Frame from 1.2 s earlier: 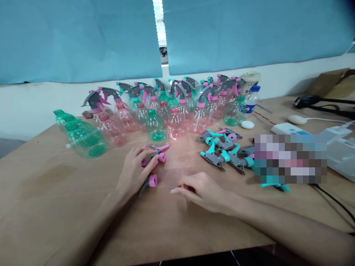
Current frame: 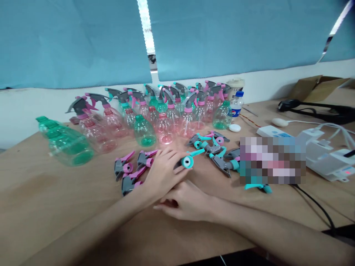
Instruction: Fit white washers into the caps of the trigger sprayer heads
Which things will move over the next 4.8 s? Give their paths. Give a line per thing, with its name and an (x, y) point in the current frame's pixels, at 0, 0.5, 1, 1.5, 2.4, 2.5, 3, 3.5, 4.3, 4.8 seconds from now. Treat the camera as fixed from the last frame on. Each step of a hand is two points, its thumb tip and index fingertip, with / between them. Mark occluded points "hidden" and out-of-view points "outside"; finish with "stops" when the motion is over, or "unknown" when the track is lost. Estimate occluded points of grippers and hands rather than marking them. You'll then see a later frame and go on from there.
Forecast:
grey and teal trigger sprayer head: (185, 162) (166, 184) (167, 186) (168, 185) (169, 185) stops
white washer: (187, 162) (171, 182) (171, 186) (169, 185) hidden hidden hidden hidden (173, 169) (167, 173)
left hand: (189, 165)/(190, 159) (173, 185)/(171, 180) (175, 187)/(169, 186) (174, 187)/(170, 184) (177, 189)/(172, 187) (178, 189)/(172, 187) (180, 190)/(172, 193) (179, 191)/(175, 185) (178, 189)/(173, 180) (176, 187)/(173, 180)
right hand: (157, 208)/(164, 209) (168, 183)/(170, 189) (169, 181)/(172, 189) (168, 181)/(172, 188) (166, 183)/(168, 186) (165, 184)/(169, 188) (164, 186)/(175, 194) (167, 177)/(183, 192) (175, 168)/(176, 162) (169, 178)/(167, 178)

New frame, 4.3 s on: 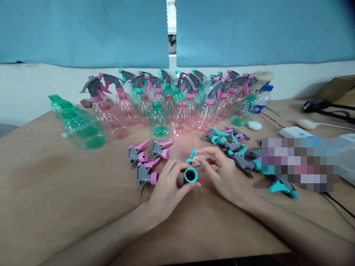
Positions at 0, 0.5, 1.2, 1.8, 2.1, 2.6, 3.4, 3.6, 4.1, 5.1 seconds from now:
white washer: (196, 161) (191, 165) (192, 163) (191, 175) (192, 175) (192, 175) (189, 175) stops
left hand: (199, 183)/(194, 173) (196, 180)/(193, 172) (197, 182)/(194, 172) (196, 182)/(193, 173) (195, 183)/(194, 171) (195, 183)/(194, 173) (186, 176)/(189, 170) stops
right hand: (198, 160)/(198, 154) (194, 170)/(190, 170) (195, 166)/(191, 162) (193, 168)/(189, 170) (198, 166)/(201, 170) (196, 168)/(198, 176) (198, 179)/(193, 174) (196, 176)/(192, 171) (191, 174)/(190, 172) (194, 177)/(191, 173)

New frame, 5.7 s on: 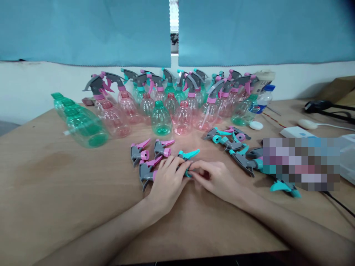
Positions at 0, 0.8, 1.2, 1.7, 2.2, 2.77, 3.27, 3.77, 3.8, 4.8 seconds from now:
grey and teal trigger sprayer head: (186, 169) (185, 169) (173, 151) (151, 140) (159, 145) (156, 144) stops
grey and teal trigger sprayer head: (214, 136) (214, 136) (214, 136) (214, 136) (214, 136) (214, 136) (221, 135) (199, 162) (198, 165) (196, 170)
white washer: hidden hidden (176, 152) (154, 139) (156, 142) (158, 145) stops
left hand: (190, 173)/(191, 166) (191, 172)/(192, 163) (175, 154)/(178, 144) (160, 140)/(155, 124) (171, 151)/(173, 146) (199, 147)/(203, 146) (222, 136)/(223, 128) (201, 171)/(209, 165) (200, 175)/(209, 167) (203, 178)/(200, 172)
right hand: (193, 173)/(189, 173) (192, 171)/(191, 171) (194, 175)/(189, 172) (191, 178)/(187, 178) (189, 180)/(188, 182) (192, 174)/(190, 176) (208, 148)/(208, 146) (206, 153)/(206, 152) (206, 153)/(206, 152) (200, 155)/(198, 150)

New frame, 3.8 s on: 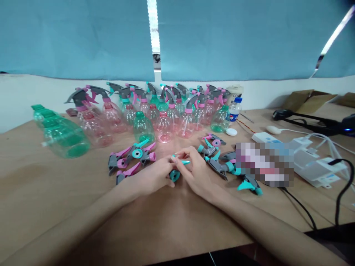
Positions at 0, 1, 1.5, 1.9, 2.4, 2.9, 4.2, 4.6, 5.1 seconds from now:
white washer: hidden (175, 177) (174, 176) (171, 170) (171, 170) (171, 170) (173, 173) stops
left hand: (176, 181)/(184, 173) (178, 184)/(175, 178) (175, 182)/(176, 174) (171, 176)/(174, 168) (172, 176)/(173, 169) (174, 176)/(173, 170) (174, 179)/(177, 169) stops
right hand: (177, 159)/(177, 158) (174, 162)/(174, 158) (171, 167)/(165, 162) (175, 168)/(176, 166) (174, 173)/(172, 170) (171, 178)/(169, 170) (171, 182)/(173, 175) (171, 183)/(173, 174) (170, 185)/(172, 175)

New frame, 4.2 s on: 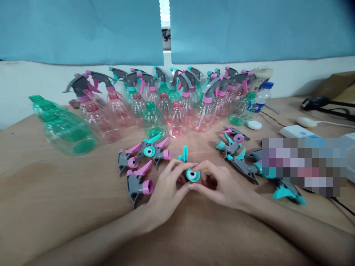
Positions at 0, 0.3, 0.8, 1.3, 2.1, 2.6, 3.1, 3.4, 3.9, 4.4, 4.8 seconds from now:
white washer: (193, 174) (193, 175) (194, 175) (194, 176) hidden hidden (202, 178) (196, 173) (195, 174) stops
right hand: (192, 187)/(194, 177) (193, 188)/(194, 176) (192, 190)/(193, 178) (193, 188)/(195, 178) (194, 184)/(201, 187) (195, 180)/(195, 177) (203, 176)/(205, 179) (198, 173)/(198, 172) (195, 174)/(200, 170) (197, 175)/(198, 177) (198, 177)/(197, 177)

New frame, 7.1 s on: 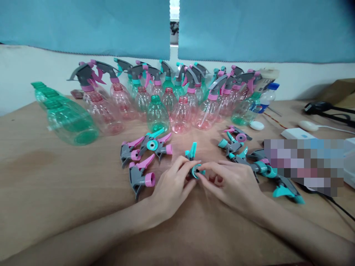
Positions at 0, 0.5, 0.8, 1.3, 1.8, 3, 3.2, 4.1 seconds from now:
grey and teal trigger sprayer head: (195, 170) (195, 170) (195, 169) (194, 167) (192, 171) (152, 140) stops
grey and pink trigger sprayer head: (237, 135) (237, 135) (237, 135) (237, 135) (237, 135) (237, 135) (237, 135) (244, 121)
white washer: (197, 171) (197, 171) (197, 169) (196, 171) (194, 172) (155, 141) stops
left hand: (192, 178)/(200, 164) (194, 178)/(202, 166) (194, 178)/(201, 164) (194, 177)/(202, 163) (193, 179)/(202, 165) (200, 151)/(202, 151) (222, 146)/(226, 137) (248, 126)/(250, 117)
right hand: (201, 174)/(199, 171) (202, 173)/(200, 171) (201, 175)/(198, 172) (198, 176)/(198, 173) (200, 177)/(196, 171) (194, 180)/(199, 185) (192, 179)/(198, 182) (191, 173)/(195, 175)

